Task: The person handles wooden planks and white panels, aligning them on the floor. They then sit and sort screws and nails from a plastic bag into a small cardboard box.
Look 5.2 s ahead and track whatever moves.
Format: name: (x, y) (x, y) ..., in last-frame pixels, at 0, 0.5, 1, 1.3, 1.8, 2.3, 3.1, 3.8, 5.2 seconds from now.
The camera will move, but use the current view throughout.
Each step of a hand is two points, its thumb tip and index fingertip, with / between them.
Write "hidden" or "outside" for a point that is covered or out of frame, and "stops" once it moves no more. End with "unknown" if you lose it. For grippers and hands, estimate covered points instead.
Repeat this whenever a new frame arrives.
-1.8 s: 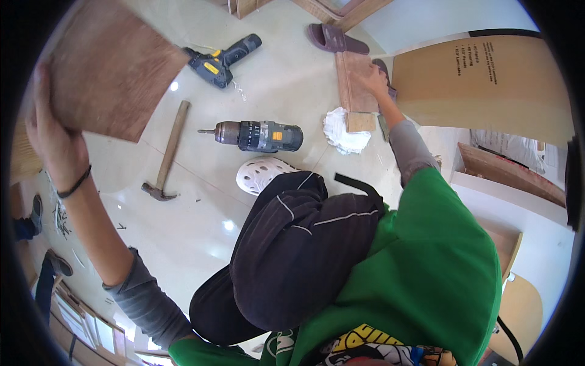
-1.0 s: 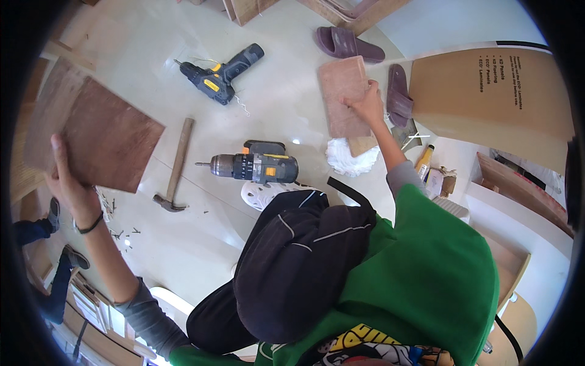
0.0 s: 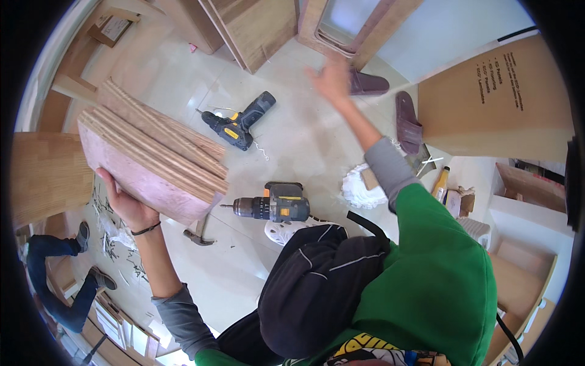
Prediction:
stack of plywood planks: (151, 163) (94, 200) (109, 247) (132, 279) (154, 276) (148, 142) (318, 53) (309, 48) (312, 51)
single plywood plank: (169, 124) (96, 162) (112, 220) (131, 255) (151, 259) hidden hidden hidden hidden
left hand: (98, 176)/(113, 150) (64, 231)/(69, 206) (79, 281)/(78, 252) (105, 304)/(102, 282) (123, 299)/(125, 278) (153, 114)/(140, 104) (206, 284)/(212, 281) (216, 276)/(221, 272) (217, 275)/(221, 271)
right hand: (301, 70)/(320, 54) (344, 108)/(352, 101) (261, 88)/(260, 79) (228, 67)/(229, 64) (155, 144)/(150, 136) (202, 117)/(199, 80) (329, 45)/(318, 21) (318, 48)/(318, 28) (319, 56)/(327, 36)

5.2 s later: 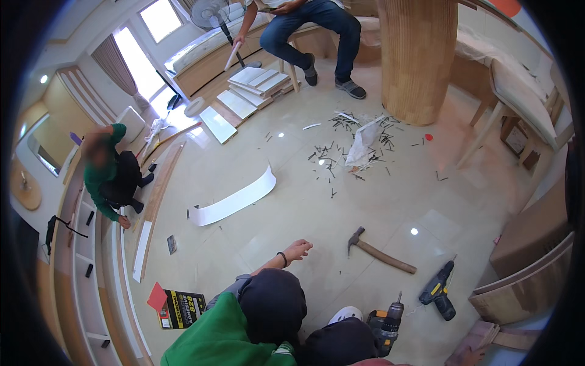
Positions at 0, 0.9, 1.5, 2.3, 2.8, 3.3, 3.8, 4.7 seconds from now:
left hand: (312, 245)/(310, 246) (287, 259)/(281, 251) (294, 285)/(296, 271) (287, 217)/(292, 208) (132, 347)/(131, 343) outside outside unknown
right hand: (466, 347)/(480, 350) (457, 340)/(474, 335) (389, 325)/(407, 307) (336, 341)/(337, 322) outside (211, 365)/(210, 350) (144, 349)/(148, 331) (148, 337)/(149, 326)

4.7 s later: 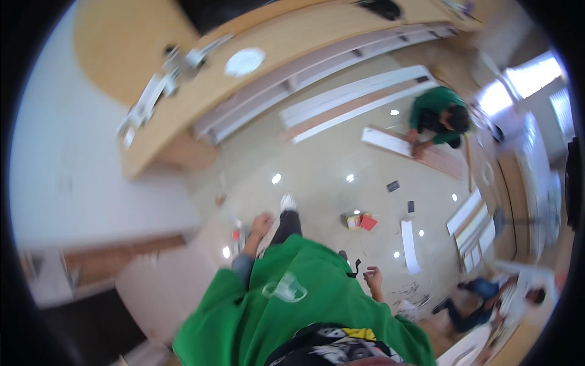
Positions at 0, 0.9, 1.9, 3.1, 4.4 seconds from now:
left hand: (273, 220)/(272, 219) (262, 183)/(264, 183) (255, 280)/(255, 280) (242, 230)/(245, 232) (293, 225)/(299, 219)
right hand: (363, 274)/(367, 270) (343, 179)/(340, 180) (237, 195)/(237, 196) (151, 177)/(147, 178) (242, 239)/(245, 238)

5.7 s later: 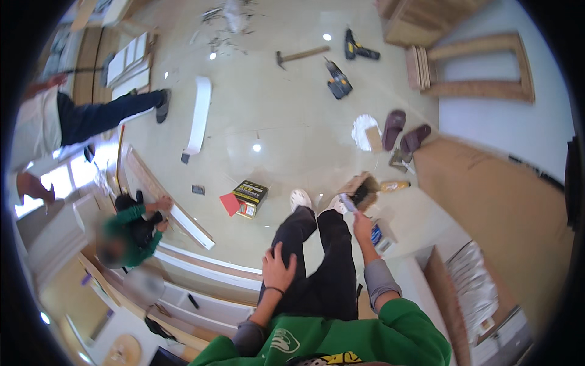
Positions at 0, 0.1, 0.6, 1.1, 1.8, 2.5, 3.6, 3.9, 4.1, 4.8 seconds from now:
small cardboard box of screws: (360, 192) (344, 179) (266, 81) (229, 63) (220, 68) stops
white laminate strip: (199, 115) (199, 115) (199, 115) (199, 115) (193, 111) (188, 130) (334, 235) (316, 216) hidden hidden
left hand: (292, 256)/(278, 245) (278, 243)/(269, 239) (234, 168)/(241, 183) (216, 144)/(216, 152) (204, 161)/(206, 162) (200, 160)/(201, 163) (311, 274)/(311, 285) (298, 196)/(301, 202) (232, 157)/(231, 160) (305, 184)/(306, 187)
right hand: (355, 214)/(356, 215) (345, 203)/(346, 205) (273, 93)/(277, 93) (238, 63)/(238, 64) (186, 79)/(185, 78) (181, 78)/(177, 75) (195, 89)/(188, 86) (197, 81)/(190, 77) (207, 77)/(201, 75) (214, 85)/(209, 87)

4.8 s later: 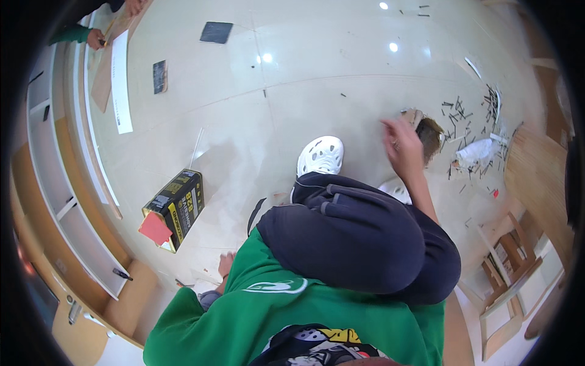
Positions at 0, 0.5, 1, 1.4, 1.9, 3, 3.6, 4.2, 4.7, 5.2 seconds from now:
left hand: (232, 251)/(228, 250) (271, 90)/(266, 86) (243, 59)/(240, 57) (240, 63)/(239, 60) (233, 58)/(232, 55) outside (507, 134)/(506, 140) (471, 137)/(474, 142) (427, 140)/(419, 138) (440, 113)/(434, 106)
right hand: (389, 133)/(387, 123) (348, 117)/(344, 108) (427, 145)/(436, 140) (447, 154)/(451, 150) (449, 133)/(450, 130) (418, 162)/(421, 158) (468, 181)/(466, 180) (489, 180)/(494, 175) (442, 169)/(445, 168) (446, 160)/(450, 159)

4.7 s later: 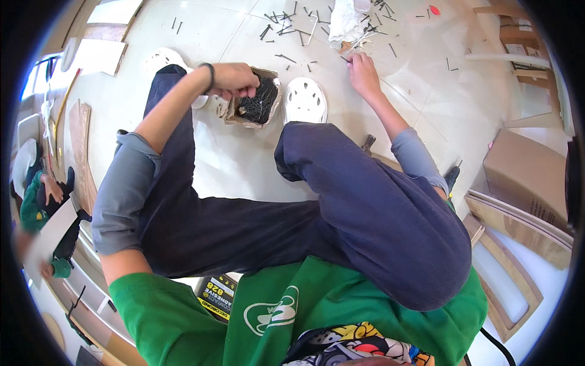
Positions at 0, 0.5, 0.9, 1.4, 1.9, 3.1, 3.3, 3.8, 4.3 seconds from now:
small cardboard box of screws: (251, 98) (251, 98) (251, 98) (247, 106) (247, 106) (247, 114) (249, 105) (254, 106) (261, 108)
left hand: (258, 85)/(246, 96) (243, 57)/(240, 59) (247, 74)/(244, 66) (251, 46)/(260, 35) (277, 59)/(279, 59) (238, 109)/(240, 103) (235, 92)/(237, 91) (242, 92)/(241, 87) (347, 12)/outside
right hand: (348, 65)/(351, 60) (299, 66)/(303, 59) (314, 58)/(317, 53) (335, 73)/(332, 68) (392, 51)/(395, 47) (261, 108)/(256, 104) (309, 81)/(301, 78) (447, 73)/(453, 67) (407, 39)/(412, 39)

